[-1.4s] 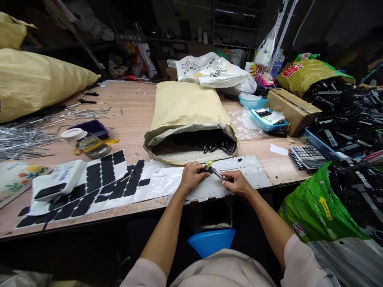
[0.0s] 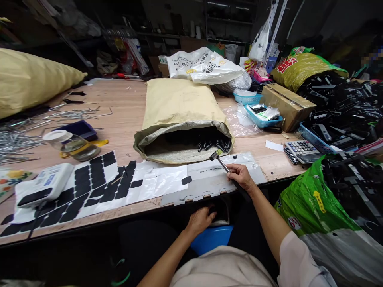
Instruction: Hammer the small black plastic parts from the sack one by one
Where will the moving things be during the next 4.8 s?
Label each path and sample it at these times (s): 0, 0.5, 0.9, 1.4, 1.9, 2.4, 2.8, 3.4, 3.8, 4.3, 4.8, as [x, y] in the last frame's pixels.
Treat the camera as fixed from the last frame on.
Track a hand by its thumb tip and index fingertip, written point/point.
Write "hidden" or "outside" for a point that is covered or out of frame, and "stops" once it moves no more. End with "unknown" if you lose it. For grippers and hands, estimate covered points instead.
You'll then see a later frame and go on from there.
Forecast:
small hammer with yellow face: [225, 167] [225, 166] [225, 166] [224, 167] [215, 174] [221, 172] [229, 165] [227, 168] [225, 167] [226, 166] [219, 171]
small black plastic part: hidden hidden hidden hidden hidden hidden hidden hidden hidden [200, 162] [202, 171]
left hand: [214, 214]/[214, 211] [213, 162]/[213, 163] [201, 140]/[199, 142] [205, 172]/[204, 169] [205, 172]/[203, 171] [206, 172]/[203, 171] [204, 171]/[202, 170] [220, 223]/[222, 212] [201, 148]/[201, 144] [200, 163]/[199, 159] [205, 173]/[205, 169]
right hand: [227, 175]/[223, 168] [226, 174]/[223, 167] [226, 173]/[223, 167] [226, 175]/[222, 168] [220, 181]/[212, 175] [226, 180]/[219, 173] [230, 172]/[226, 166] [229, 174]/[225, 168] [227, 174]/[223, 168] [228, 174]/[224, 167] [223, 179]/[216, 172]

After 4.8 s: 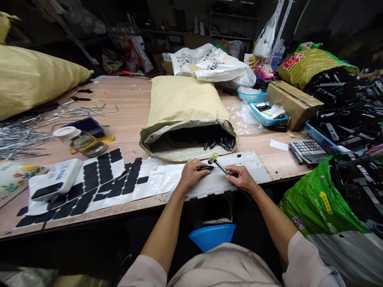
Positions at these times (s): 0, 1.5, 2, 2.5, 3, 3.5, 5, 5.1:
small hammer with yellow face: [223, 169] [232, 163] [231, 165] [229, 165] [230, 164] [224, 170] [234, 165] [233, 165]
small black plastic part: hidden hidden hidden hidden [206, 160] [208, 168] [217, 212] hidden
left hand: [209, 171]/[209, 166] [209, 170]/[206, 168] [220, 213]/[218, 211] [211, 142]/[209, 147] [209, 162]/[207, 159] [212, 172]/[210, 170] [220, 214]/[218, 214] [217, 211]/[214, 211]
right hand: [227, 177]/[220, 170] [233, 170]/[228, 164] [232, 172]/[228, 165] [230, 172]/[226, 166] [231, 172]/[227, 165] [228, 179]/[221, 172] [236, 172]/[232, 166] [236, 173]/[232, 166]

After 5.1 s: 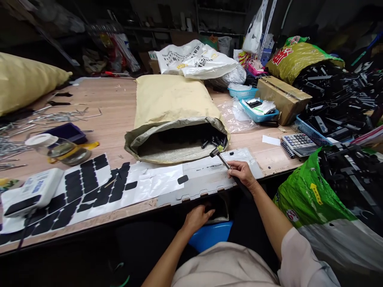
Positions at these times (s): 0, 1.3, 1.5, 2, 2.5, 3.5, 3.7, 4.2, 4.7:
small hammer with yellow face: [226, 163] [225, 164] [222, 166] [211, 174] [218, 169] [225, 163] [226, 161] [227, 160] [220, 166]
small black plastic part: hidden hidden hidden hidden hidden hidden hidden [205, 142] [203, 167]
left hand: [213, 211]/[209, 212] [201, 173]/[199, 169] [203, 172]/[201, 169] [203, 172]/[199, 170] [203, 171]/[201, 169] [218, 216]/[217, 213] [215, 170]/[213, 176] [206, 145]/[203, 145] [203, 170]/[202, 168]
right hand: [228, 171]/[224, 165] [226, 172]/[223, 165] [225, 175]/[219, 168] [218, 180]/[210, 175] [223, 177]/[217, 171] [227, 170]/[223, 163] [227, 169]/[223, 162] [228, 167]/[224, 161] [224, 175]/[218, 168]

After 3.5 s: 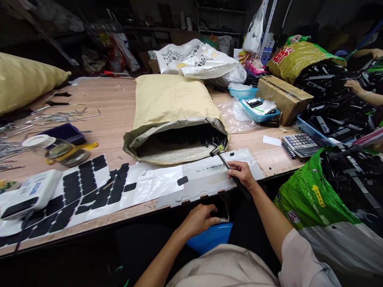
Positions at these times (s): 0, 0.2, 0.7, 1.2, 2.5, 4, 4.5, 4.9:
small hammer with yellow face: [226, 163] [227, 162] [228, 161] [221, 167] [229, 161] [225, 162] [229, 161] [219, 170]
small black plastic part: hidden hidden [205, 143] [203, 168] [203, 172] hidden hidden hidden
left hand: [219, 218]/[218, 214] [216, 171]/[214, 177] [206, 146]/[203, 145] [203, 171]/[202, 169] [202, 177]/[200, 174] [193, 139]/[192, 144] [202, 167]/[200, 165] [205, 175]/[201, 170]
right hand: [228, 171]/[224, 164] [228, 170]/[224, 163] [229, 168]/[225, 162] [224, 176]/[219, 169] [230, 168]/[226, 161] [227, 169]/[223, 162] [229, 169]/[225, 162] [224, 179]/[217, 172]

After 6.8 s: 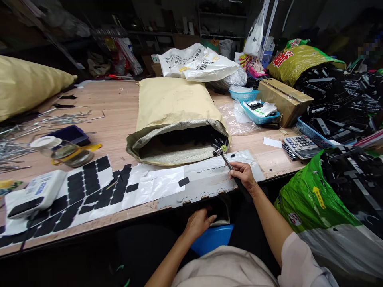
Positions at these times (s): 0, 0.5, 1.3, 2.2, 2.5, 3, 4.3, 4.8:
small hammer with yellow face: [229, 164] [235, 159] [232, 161] [216, 174] [218, 175] [229, 165] [233, 161] [232, 162]
left hand: [214, 216]/[211, 217] [215, 153]/[217, 149] [204, 173]/[203, 169] [203, 175]/[202, 172] [204, 175]/[203, 171] [202, 176]/[200, 173] [216, 138]/[213, 143] [212, 152]/[210, 152]
right hand: [230, 172]/[225, 165] [234, 166]/[231, 159] [231, 168]/[228, 161] [221, 182]/[214, 175] [224, 183]/[217, 177] [230, 172]/[225, 165] [232, 167]/[230, 161] [231, 168]/[229, 161]

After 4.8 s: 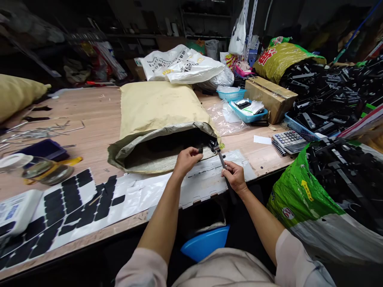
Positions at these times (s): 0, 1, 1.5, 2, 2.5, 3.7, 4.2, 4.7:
small hammer with yellow face: [223, 163] [204, 178] [209, 178] [219, 167] [217, 169] [226, 161] [214, 170] [204, 177]
small black plastic part: [200, 150] [190, 175] [193, 176] [194, 187] hidden hidden hidden hidden
small black plastic part: hidden hidden hidden hidden hidden [209, 152] [192, 173] [188, 174]
left hand: [202, 155]/[201, 155] [196, 179]/[192, 165] [197, 179]/[197, 174] [196, 191]/[198, 186] [208, 221]/[210, 213] [209, 156]/[208, 154] [195, 176]/[194, 172] [194, 176]/[192, 175]
right hand: [222, 170]/[220, 163] [209, 186]/[201, 181] [215, 185]/[208, 179] [221, 175]/[216, 168] [220, 178]/[215, 170] [224, 169]/[223, 162] [217, 179]/[212, 172] [209, 184]/[202, 179]

